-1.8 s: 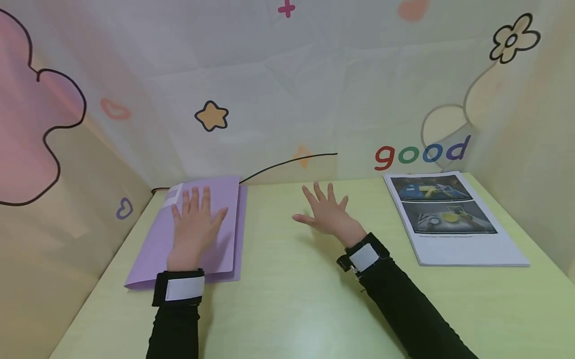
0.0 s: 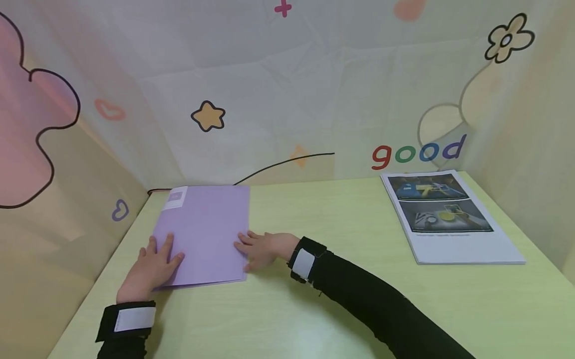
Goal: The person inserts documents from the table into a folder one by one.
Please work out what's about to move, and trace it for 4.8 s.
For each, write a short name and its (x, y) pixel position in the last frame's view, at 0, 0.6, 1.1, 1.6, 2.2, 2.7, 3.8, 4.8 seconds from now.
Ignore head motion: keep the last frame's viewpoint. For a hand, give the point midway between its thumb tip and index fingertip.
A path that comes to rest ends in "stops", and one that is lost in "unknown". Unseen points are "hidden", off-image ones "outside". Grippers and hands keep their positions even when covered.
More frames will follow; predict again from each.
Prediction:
purple folder with metal clip: (203, 233) (233, 231) (262, 228) (286, 227) (306, 226) (319, 226) stops
left hand: (190, 240) (216, 242) (245, 243) (269, 244) (290, 243) (303, 245) (313, 252) (318, 256)

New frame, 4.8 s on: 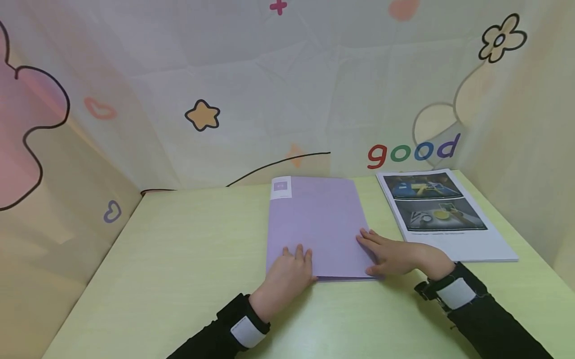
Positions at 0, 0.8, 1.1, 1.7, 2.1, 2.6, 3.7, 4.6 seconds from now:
purple folder with metal clip: (317, 226) (320, 223) (321, 221) (322, 227) (323, 231) (311, 232) (283, 233) (286, 234)
left hand: (314, 256) (310, 246) (310, 243) (303, 239) (287, 235) (265, 238) (251, 239) (256, 247)
right hand: (359, 249) (369, 244) (357, 243) (347, 244) (342, 248) unknown

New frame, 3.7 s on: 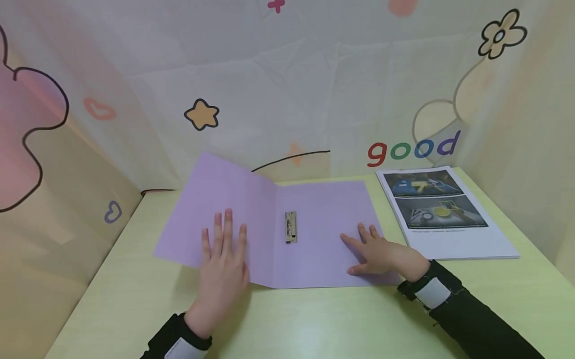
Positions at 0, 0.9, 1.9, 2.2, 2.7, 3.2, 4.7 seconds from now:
purple folder with metal clip: (283, 232) (287, 233) (292, 235) (295, 236) stops
left hand: (251, 238) (256, 246) (272, 246) (276, 247) (288, 250) (299, 247) (301, 247)

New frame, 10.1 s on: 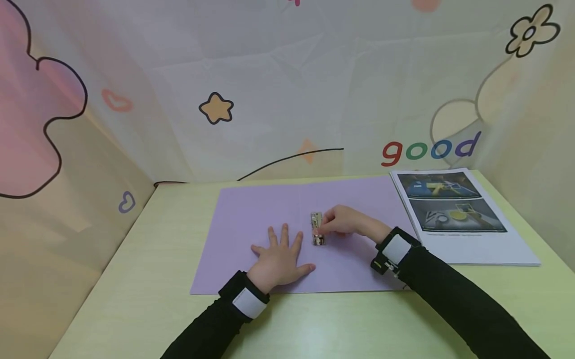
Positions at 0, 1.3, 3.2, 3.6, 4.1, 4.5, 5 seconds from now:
right hand: (322, 230) (313, 221) (310, 200) stops

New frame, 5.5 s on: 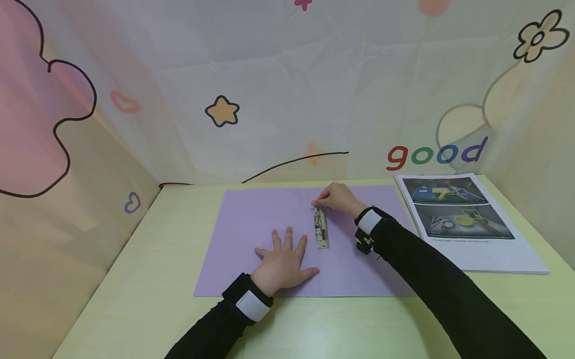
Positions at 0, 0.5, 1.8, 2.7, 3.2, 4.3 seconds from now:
right hand: (317, 204) (318, 204) (365, 210) (422, 210) (469, 216) (496, 221)

